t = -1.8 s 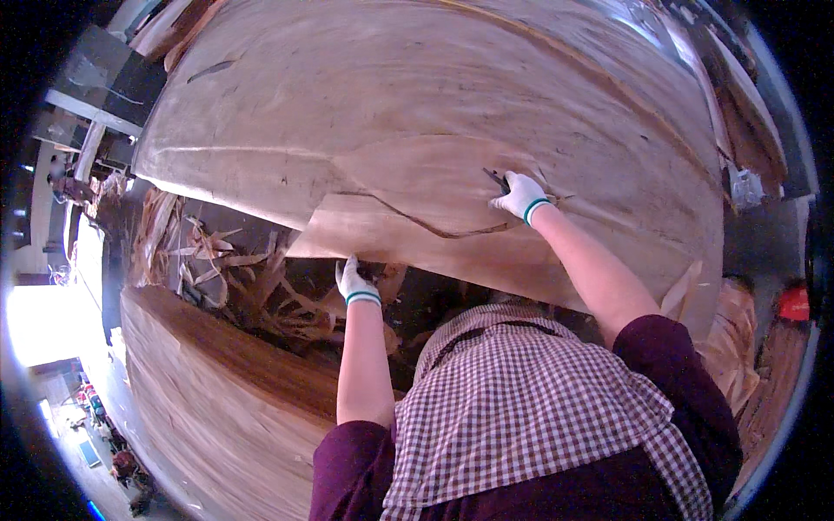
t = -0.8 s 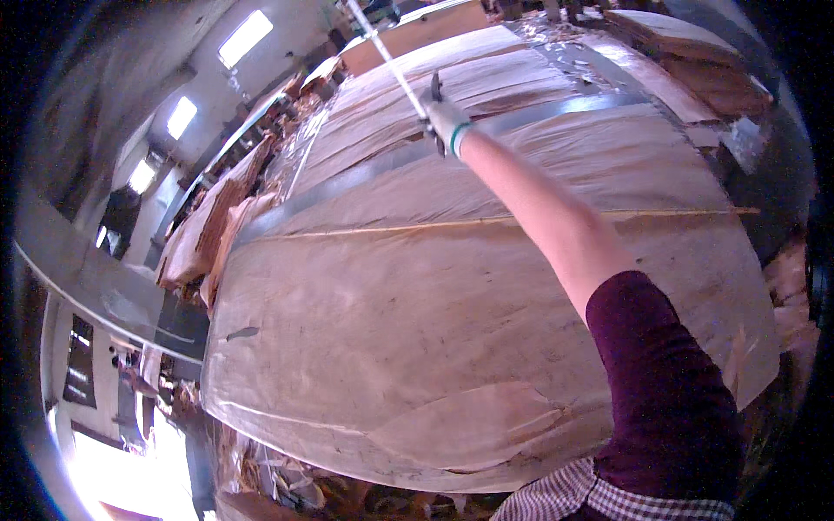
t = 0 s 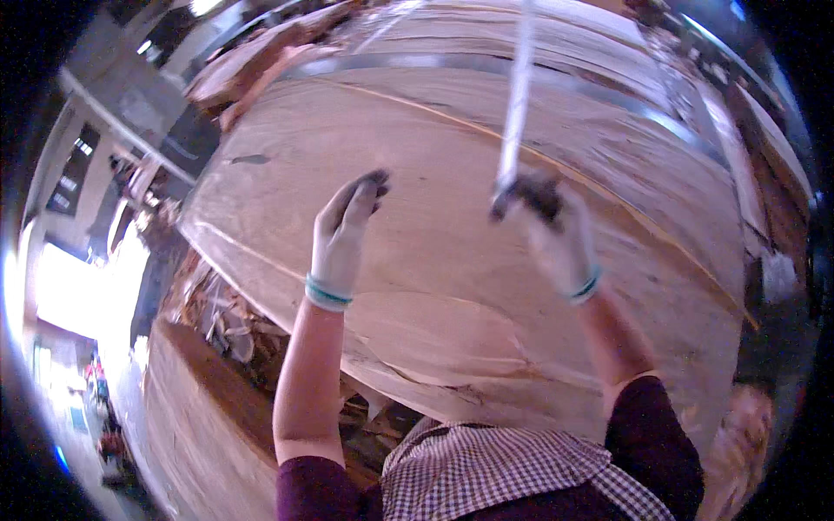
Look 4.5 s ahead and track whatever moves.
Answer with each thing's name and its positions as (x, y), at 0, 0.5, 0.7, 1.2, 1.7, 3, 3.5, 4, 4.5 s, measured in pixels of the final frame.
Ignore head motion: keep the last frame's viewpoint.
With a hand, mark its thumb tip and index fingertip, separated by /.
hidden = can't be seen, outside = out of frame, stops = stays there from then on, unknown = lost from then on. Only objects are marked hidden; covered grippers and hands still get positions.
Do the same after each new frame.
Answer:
black utility knife: (537, 195) (526, 431) (449, 419) (356, 380) (354, 360) (543, 370) (546, 406) (493, 308) (499, 389)
white tape strip: (512, 150) (467, 373) (405, 374) (341, 350) (344, 336) (535, 358) (533, 396) (478, 302) (482, 376)
left hand: (369, 190)/(378, 175) (352, 109)/(408, 112) (347, 206)/(384, 212) (343, 298)/(349, 296) (353, 300)/(355, 277) (522, 354)/(539, 331) (520, 360)/(533, 337) (465, 302)/(483, 277) (469, 339)/(490, 316)
right hand: (510, 203)/(503, 191) (487, 430)/(475, 385) (414, 415)/(428, 379) (337, 381)/(338, 384) (337, 361)/(339, 368) (530, 365)/(522, 375) (530, 406)/(532, 413) (477, 303)/(472, 311) (483, 388)/(476, 393)

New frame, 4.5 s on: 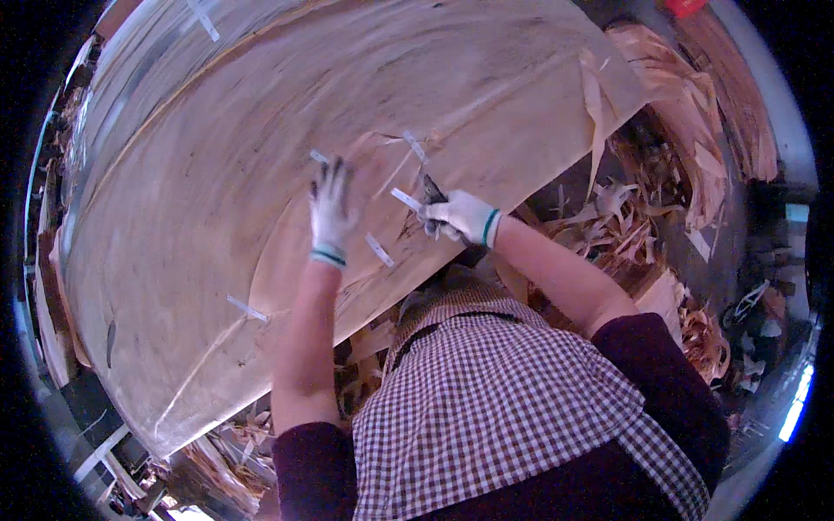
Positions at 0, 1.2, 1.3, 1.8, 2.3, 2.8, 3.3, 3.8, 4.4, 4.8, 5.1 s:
black utility knife: (434, 195) (385, 278) (396, 278) (695, 442) (603, 518) (475, 334) (535, 174) (549, 184) (571, 232) (584, 262) (589, 278)
large wood veneer sheet: (300, 150) (300, 150) (300, 150) (300, 150) (300, 150) (300, 150) (252, 188) (305, 112) (407, 129) (321, 160) (321, 160)
white tape strip: (408, 201) (342, 302) (339, 302) (328, 312) (328, 312) (328, 312) (328, 312) (328, 312) hidden hidden hidden
left hand: (363, 198)/(352, 164) (355, 326)/(341, 294) (358, 327)/(344, 294) (232, 270)/(207, 267) (233, 271)/(210, 274) (237, 268)/(217, 269) (255, 392)/(263, 382) (251, 312)/(261, 300) (414, 250)/(415, 246) (533, 254)/(521, 251) (577, 243)/(564, 239)
right hand: (422, 210)/(425, 222) (385, 302)/(392, 309) (392, 299)/(397, 306) unknown

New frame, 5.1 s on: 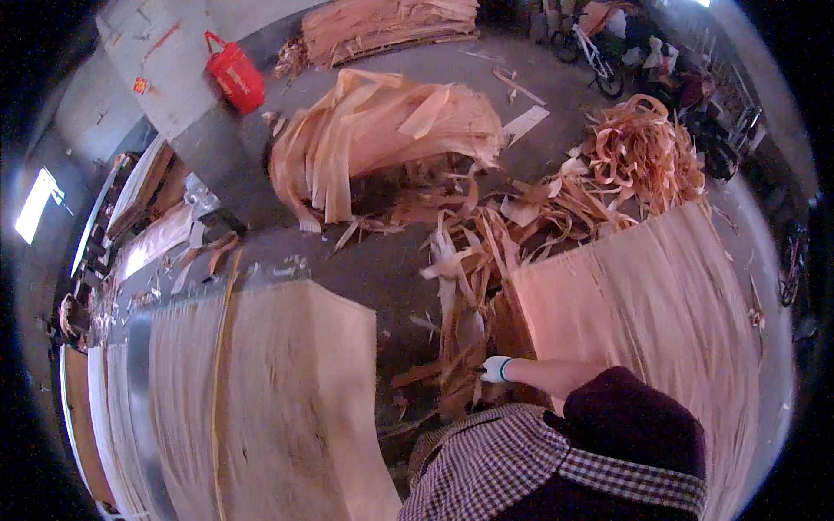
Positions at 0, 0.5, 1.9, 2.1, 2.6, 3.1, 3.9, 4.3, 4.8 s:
black utility knife: (480, 371) hidden (412, 94) (368, 79) (278, 170) (158, 430) hidden hidden hidden
long forked veneer strip: hidden hidden (433, 105) (398, 88) (211, 177) (169, 449) hidden hidden hidden
left hand: (411, 417)/(409, 416) (377, 331)/(373, 337) (416, 259)/(419, 269) (451, 282)/(456, 288) (461, 359)/(462, 365) (523, 410)/(525, 407) outside unknown
right hand: (479, 379)/(489, 377) (469, 313)/(477, 307) (409, 92)/(405, 95) (366, 72)/(365, 74) (223, 149)/(212, 142) (139, 429)/(129, 425) unknown

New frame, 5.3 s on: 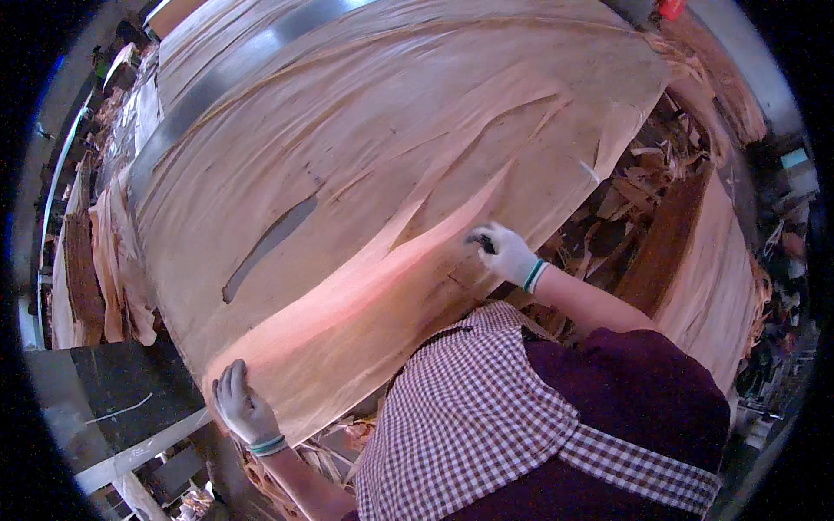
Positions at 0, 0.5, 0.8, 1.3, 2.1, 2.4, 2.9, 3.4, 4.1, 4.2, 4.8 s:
black utility knife: (483, 242) (447, 234) (419, 171) (345, 151) (249, 285) (223, 302) (267, 289) (366, 132) (238, 265) (279, 217) (307, 170)
long forked veneer strip: (371, 274) (367, 280) (351, 277) (307, 216) (285, 231) (279, 233) (293, 219) (299, 217) (271, 256) (279, 238) (299, 213)
left hand: (241, 387)/(239, 366) (259, 426)/(261, 405) (233, 384)/(231, 377) (254, 313)/(231, 304) (231, 320)/(217, 314) (235, 314)/(212, 314) (241, 302)/(216, 296) (253, 292)/(233, 285) (256, 291)/(240, 282) (258, 290)/(242, 280) (254, 297)/(238, 286)
right hand: (477, 258)/(467, 240) (448, 242)/(447, 234) (416, 187)/(416, 180) (352, 150)/(352, 148) (262, 285)/(265, 276) (237, 302)/(239, 294) (286, 283)/(286, 278) (366, 130)/(362, 126) (244, 258)/(248, 250) (285, 216)/(291, 206) (322, 180)/(315, 163)

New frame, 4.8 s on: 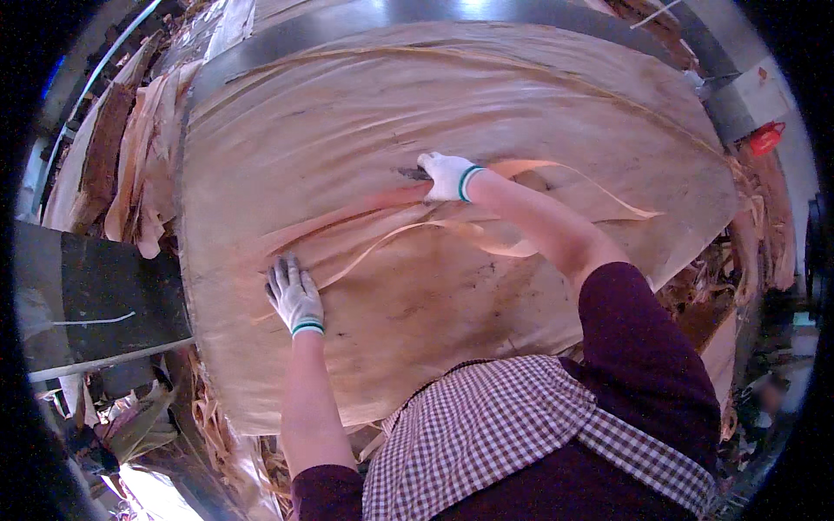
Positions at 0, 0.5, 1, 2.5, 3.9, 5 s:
black utility knife: (417, 172) (444, 279) (563, 348) (728, 83) (704, 48) (697, 309)
long forked veneer strip: (391, 212) (374, 263) (416, 305) (612, 214) (597, 213) (613, 213)
white tape strip: hidden hidden hidden (713, 71) (685, 78) (638, 331)
left hand: (304, 274)/(290, 256) (305, 274)/(291, 258) (341, 296)/(332, 274) (611, 284)/(619, 270) (610, 283)/(611, 267) (623, 311)/(620, 283)
right hand: (429, 190)/(427, 167) (451, 292)/(440, 279) (567, 344)/(557, 333) (723, 76)/(715, 73) (695, 39)/(693, 44) (701, 294)/(671, 302)

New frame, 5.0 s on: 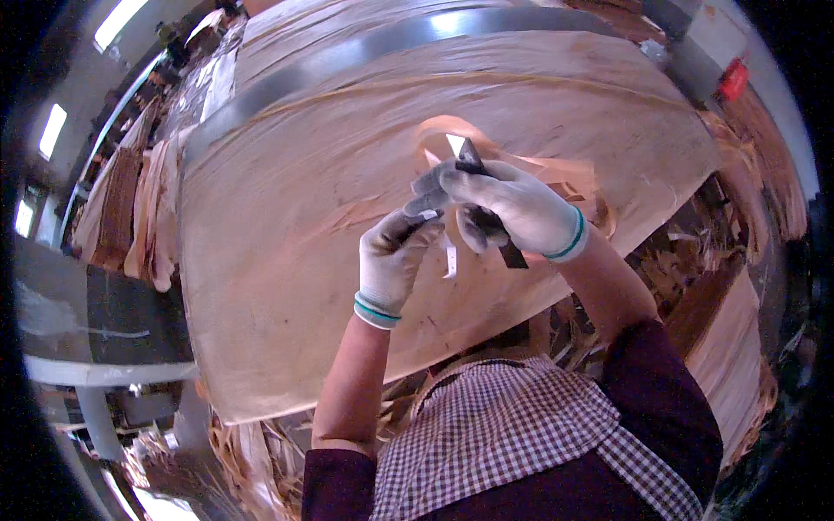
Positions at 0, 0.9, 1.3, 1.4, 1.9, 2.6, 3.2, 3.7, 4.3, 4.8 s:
black utility knife: (485, 195) (302, 325) (286, 316) (278, 296) (437, 302) (460, 299) (393, 223) (387, 236) (317, 240) (344, 243)
white tape strip: (447, 247) (268, 296) (269, 299) (268, 296) (404, 290) (424, 285) (366, 195) (374, 232) (297, 229) (322, 241)
left hand: (439, 236)/(432, 211) (244, 273)/(241, 270) (251, 275)/(244, 260) (252, 278)/(247, 264) (353, 237)/(348, 215) (364, 220)/(367, 209) (354, 251)/(357, 242) (367, 213)/(363, 197) (298, 243)/(292, 221) (307, 253)/(304, 229)
right hand: (455, 172)/(434, 196) (281, 319)/(283, 325) (266, 307)/(267, 311) (271, 300)/(275, 303) (410, 294)/(407, 302) (440, 298)/(430, 292) (373, 200)/(366, 202) (381, 234)/(384, 239) (299, 229)/(302, 234) (326, 250)/(329, 256)

